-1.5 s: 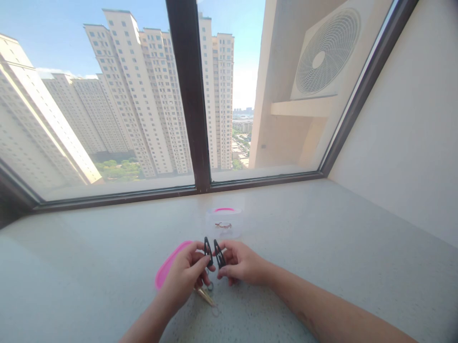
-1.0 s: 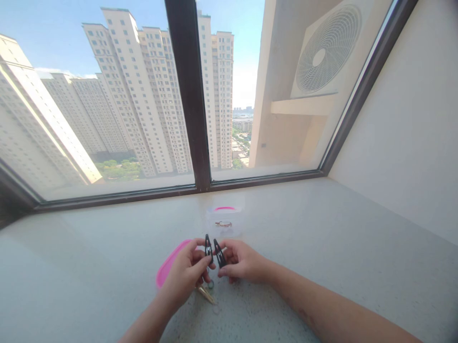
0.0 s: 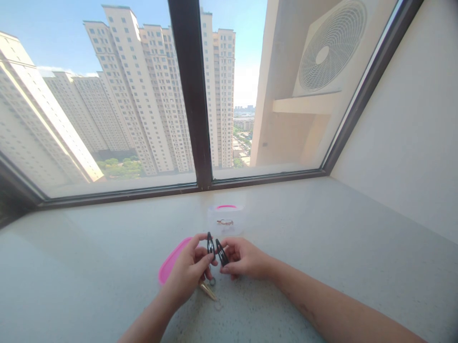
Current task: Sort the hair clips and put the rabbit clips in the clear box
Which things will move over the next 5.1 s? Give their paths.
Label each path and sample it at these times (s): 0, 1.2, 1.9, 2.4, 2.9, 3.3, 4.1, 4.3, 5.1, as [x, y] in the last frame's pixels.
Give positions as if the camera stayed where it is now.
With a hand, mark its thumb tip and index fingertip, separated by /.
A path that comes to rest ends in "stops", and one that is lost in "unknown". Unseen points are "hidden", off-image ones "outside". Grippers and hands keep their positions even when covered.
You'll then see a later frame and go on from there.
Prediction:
right hand: [222, 277]/[216, 258] [221, 273]/[218, 258] [221, 276]/[216, 260] [220, 276]/[217, 265] [221, 278]/[219, 267] [220, 274]/[218, 266] [220, 258]/[218, 249] [221, 260]/[219, 250] [221, 263]/[218, 254]

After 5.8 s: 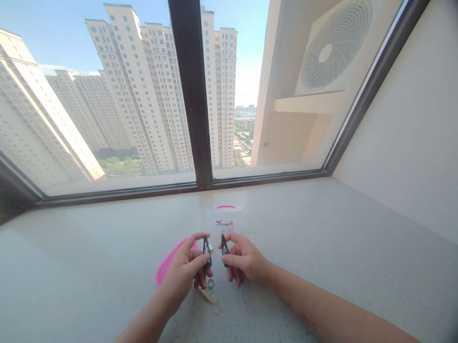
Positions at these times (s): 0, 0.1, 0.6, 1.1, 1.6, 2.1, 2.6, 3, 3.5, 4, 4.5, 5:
black snap hair clip: [225, 250] [225, 250] [225, 253] [225, 259] [224, 262] [225, 259] [224, 259] [224, 257] [223, 254] [224, 252] stops
left hand: [211, 252]/[208, 238] [211, 249]/[208, 237] [209, 249]/[208, 238] [211, 248]/[209, 239] [211, 250]/[210, 242] [211, 248]/[209, 241] [215, 253]/[213, 243] [213, 256]/[213, 242] [215, 256]/[210, 234] [215, 256]/[214, 253] [213, 249]/[210, 251] [211, 247]/[208, 251]
right hand: [222, 259]/[220, 249] [222, 257]/[220, 249] [221, 254]/[220, 254] [220, 259]/[217, 258] [219, 262]/[216, 261] [220, 260]/[215, 254] [220, 258]/[214, 254] [222, 260]/[213, 252] [227, 269]/[215, 252] [222, 259]/[218, 256] [222, 257]/[218, 255] [222, 259]/[221, 253]

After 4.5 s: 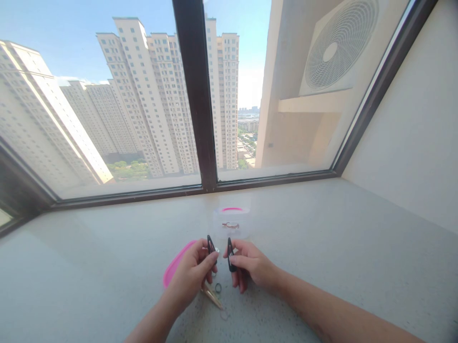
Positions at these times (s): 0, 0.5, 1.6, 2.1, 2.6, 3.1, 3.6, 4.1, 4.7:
black snap hair clip: [212, 250] [209, 247] [204, 243] [204, 245] [209, 248] [214, 254] [215, 255] [217, 258] [218, 257]
black snap hair clip: [231, 254] [232, 253] [231, 252] [233, 261] [233, 267] [232, 255] [230, 254] [227, 259] [229, 255]
left hand: [219, 253]/[217, 255] [217, 250]/[214, 254] [208, 242]/[213, 262] [209, 243]/[211, 266] [216, 250]/[221, 257] [221, 254]/[220, 254] [220, 255]/[220, 253] [222, 257]/[222, 256] [223, 258]/[223, 257]
right hand: [229, 260]/[225, 258] [228, 262]/[227, 257] [226, 262]/[226, 258] [225, 275]/[230, 270] [228, 276]/[230, 275] [228, 255]/[225, 258] [225, 265]/[224, 257] [225, 271]/[224, 263] [225, 264]/[224, 258]

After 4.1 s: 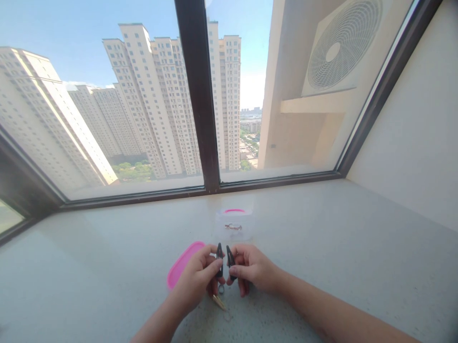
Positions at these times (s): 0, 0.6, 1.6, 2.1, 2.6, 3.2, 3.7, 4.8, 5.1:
right hand: [228, 272]/[227, 265] [229, 266]/[227, 260] [228, 275]/[228, 266] [229, 272]/[227, 263] [230, 273]/[227, 263] [230, 273]/[226, 264] [231, 272]/[225, 263] [232, 277]/[226, 256] [233, 276]/[227, 254]

